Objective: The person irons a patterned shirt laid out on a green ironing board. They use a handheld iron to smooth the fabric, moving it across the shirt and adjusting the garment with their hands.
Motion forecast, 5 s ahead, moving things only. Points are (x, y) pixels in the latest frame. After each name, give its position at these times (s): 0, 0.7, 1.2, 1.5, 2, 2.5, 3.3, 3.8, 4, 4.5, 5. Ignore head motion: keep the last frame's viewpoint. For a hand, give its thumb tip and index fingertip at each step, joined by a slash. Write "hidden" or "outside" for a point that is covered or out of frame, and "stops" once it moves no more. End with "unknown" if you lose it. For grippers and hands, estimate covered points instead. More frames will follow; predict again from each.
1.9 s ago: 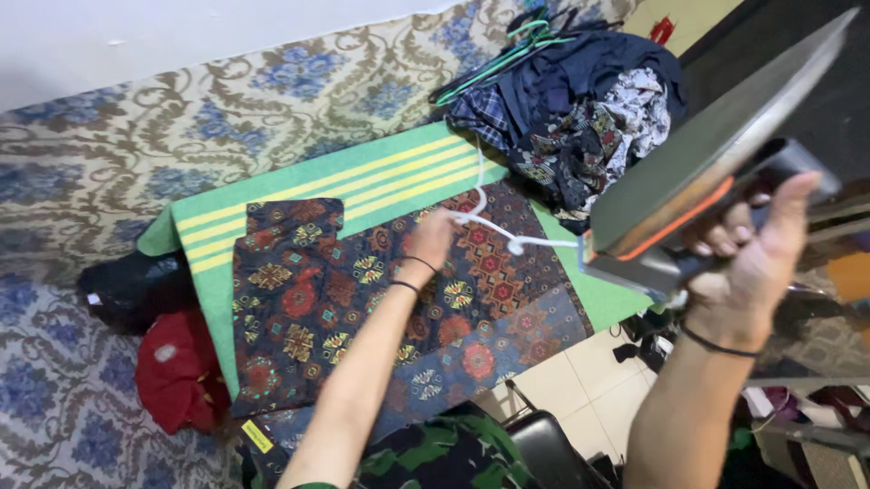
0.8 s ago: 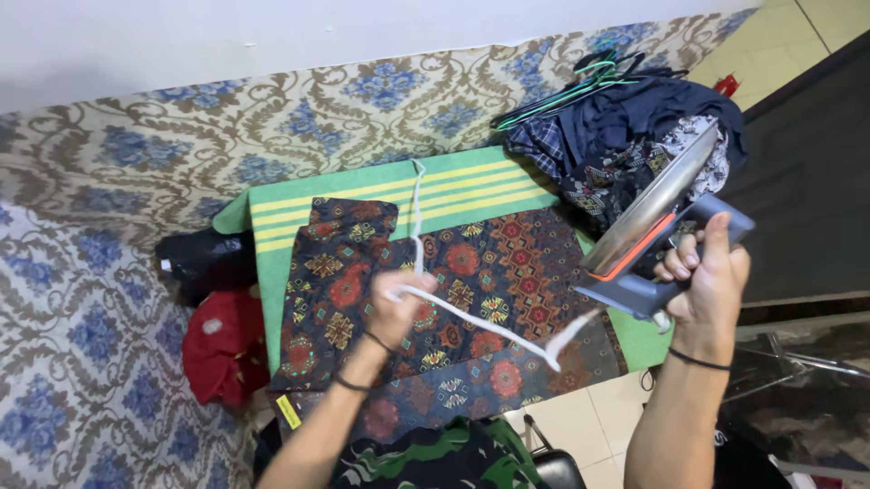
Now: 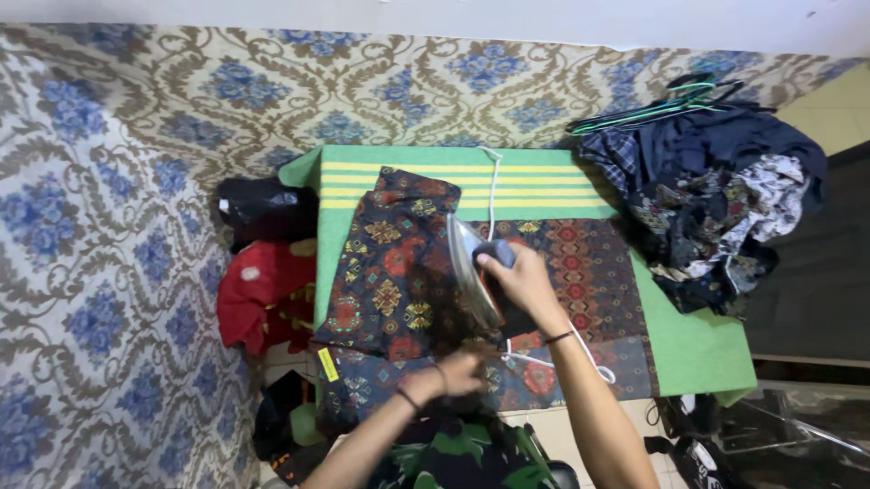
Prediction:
grey clothes iron with white cord: (476, 269) (443, 285) (433, 278) (434, 278) (439, 261) (454, 262) (449, 262) (401, 241) (392, 243) (387, 242) (383, 237)
dark patterned batik shirt: (469, 306) (483, 302) (482, 302) (486, 300) (487, 290) (495, 288) (489, 288) stops
left hand: (485, 384)/(501, 357) (386, 174)/(361, 172) (379, 167)/(369, 160) (375, 155)/(365, 146) (413, 186)/(417, 168) (453, 175)/(453, 163) (417, 189)/(418, 162) (351, 255)/(334, 242) (350, 258)/(340, 255) (352, 282)/(335, 266) (347, 295)/(330, 269)
right hand: (482, 258)/(488, 253) (445, 282)/(454, 281) (434, 275)/(448, 282) (434, 274)/(449, 281) (440, 262)/(454, 271) (454, 265)/(470, 276) (449, 263)/(463, 275) (401, 241)/(418, 246) (390, 242)/(409, 243) (386, 245)/(403, 241) (382, 235)/(401, 231)

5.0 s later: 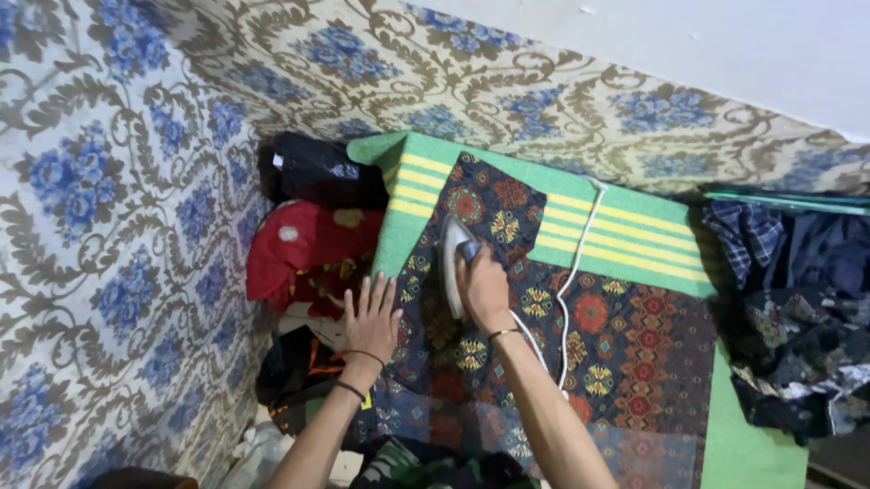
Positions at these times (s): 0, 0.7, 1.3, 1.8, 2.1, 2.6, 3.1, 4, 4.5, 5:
grey clothes iron with white cord: (459, 261) (468, 215) (463, 195) (480, 227) (488, 200) (505, 204) (516, 206) (486, 223) (467, 219) (472, 207)
left hand: (402, 311)/(392, 278) (419, 266)/(415, 233) (416, 262)/(412, 227) (418, 262)/(416, 226) (417, 262)/(415, 226) (417, 260)/(416, 224) (418, 261)/(416, 225) (419, 262)/(417, 227) (419, 264)/(421, 236) (424, 268)/(427, 251)
right hand: (460, 260)/(480, 258) (470, 207)/(486, 213) (466, 187)/(481, 192) (486, 220)/(498, 232) (496, 193)/(507, 205) (516, 195)/(527, 210) (529, 195)/(536, 210) (489, 218)/(505, 220) (470, 212)/(484, 207) (473, 201)/(481, 189)

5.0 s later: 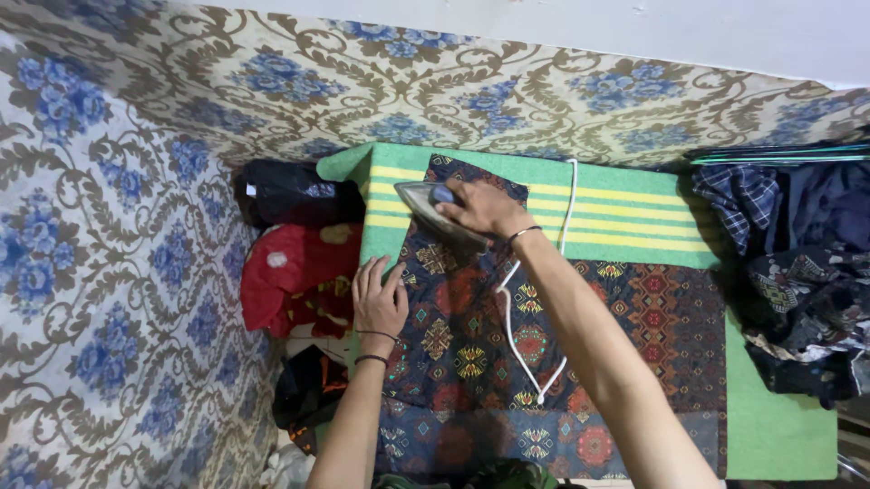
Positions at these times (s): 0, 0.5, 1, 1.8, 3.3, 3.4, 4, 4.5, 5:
grey clothes iron with white cord: (438, 212) (440, 228) (456, 228) (456, 194) (448, 241) (448, 240) (447, 210) (461, 194) (468, 197)
left hand: (399, 281)/(400, 264) (397, 279)/(399, 261) (396, 279)/(398, 260) (397, 276)/(398, 259) (385, 283)/(377, 269) stops
right hand: (437, 206)/(445, 191) (443, 236)/(443, 220) (454, 241)/(474, 230) (449, 191)/(475, 184) (443, 261)/(466, 245) (444, 265)/(460, 245) (440, 204)/(466, 202) (453, 183)/(478, 188) (461, 190)/(487, 190)

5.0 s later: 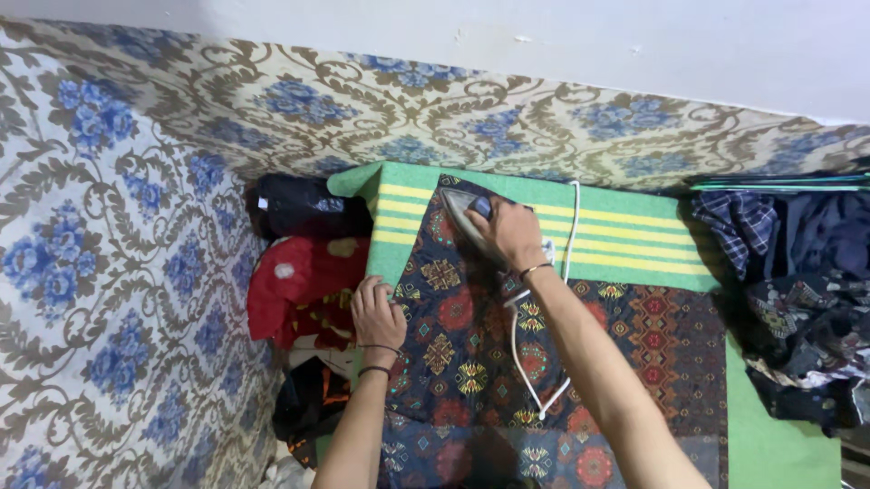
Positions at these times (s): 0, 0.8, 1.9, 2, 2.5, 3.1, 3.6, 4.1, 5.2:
grey clothes iron with white cord: (474, 221) (486, 219) (481, 210) (481, 209) (471, 210) (459, 219) (444, 245) (500, 227) outside
left hand: (389, 301)/(388, 293) (392, 301)/(390, 291) (394, 304)/(390, 292) (393, 303)/(389, 291) (391, 302)/(388, 292) (391, 302)/(388, 291) (391, 303)/(388, 291) (394, 300)/(389, 287) (490, 301)/(491, 290)
right hand: (467, 214)/(493, 215) (484, 216)/(504, 206) (477, 208)/(500, 202) (474, 200)/(499, 196) (462, 202)/(487, 200) (452, 216)/(473, 212) (441, 255)/(465, 242) (497, 222)/(520, 221) outside

